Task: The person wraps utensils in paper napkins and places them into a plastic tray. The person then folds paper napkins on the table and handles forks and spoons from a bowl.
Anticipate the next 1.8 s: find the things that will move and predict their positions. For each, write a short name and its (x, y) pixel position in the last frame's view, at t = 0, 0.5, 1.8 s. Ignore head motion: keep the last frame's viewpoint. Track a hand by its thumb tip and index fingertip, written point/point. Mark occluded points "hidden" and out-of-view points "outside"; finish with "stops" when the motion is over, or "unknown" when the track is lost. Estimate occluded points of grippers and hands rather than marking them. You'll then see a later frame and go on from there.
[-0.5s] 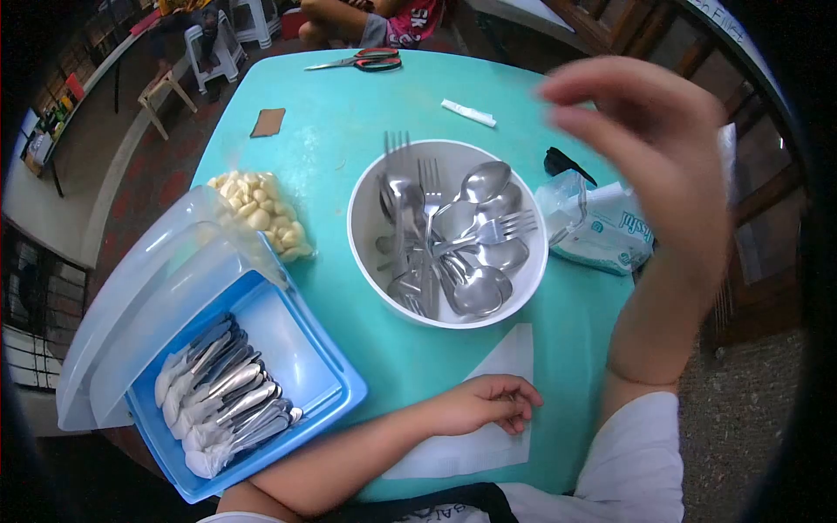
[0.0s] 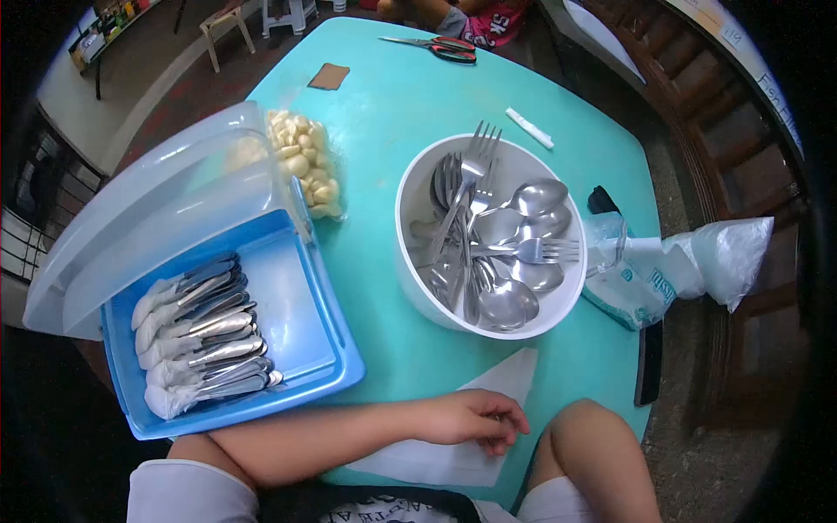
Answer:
right hand: outside outside (662, 410)/(661, 365)

